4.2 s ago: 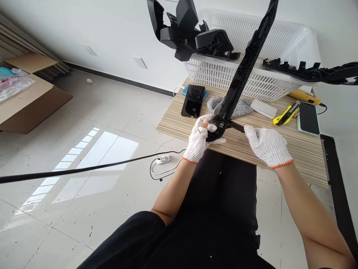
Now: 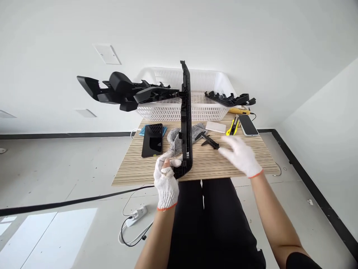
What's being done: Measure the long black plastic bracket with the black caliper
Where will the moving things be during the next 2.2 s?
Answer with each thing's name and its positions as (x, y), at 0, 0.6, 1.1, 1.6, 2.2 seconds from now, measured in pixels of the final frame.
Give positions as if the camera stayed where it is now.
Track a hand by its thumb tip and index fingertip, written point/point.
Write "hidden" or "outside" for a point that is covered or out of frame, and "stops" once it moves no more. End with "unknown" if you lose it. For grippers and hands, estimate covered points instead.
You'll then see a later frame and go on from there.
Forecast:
black caliper: (216, 146) (216, 146) (216, 146) (219, 152) (225, 154)
right hand: (226, 143)/(226, 135) (238, 122)/(247, 119) (243, 116)/(251, 115) (225, 156)/(225, 154) (236, 151)/(235, 156)

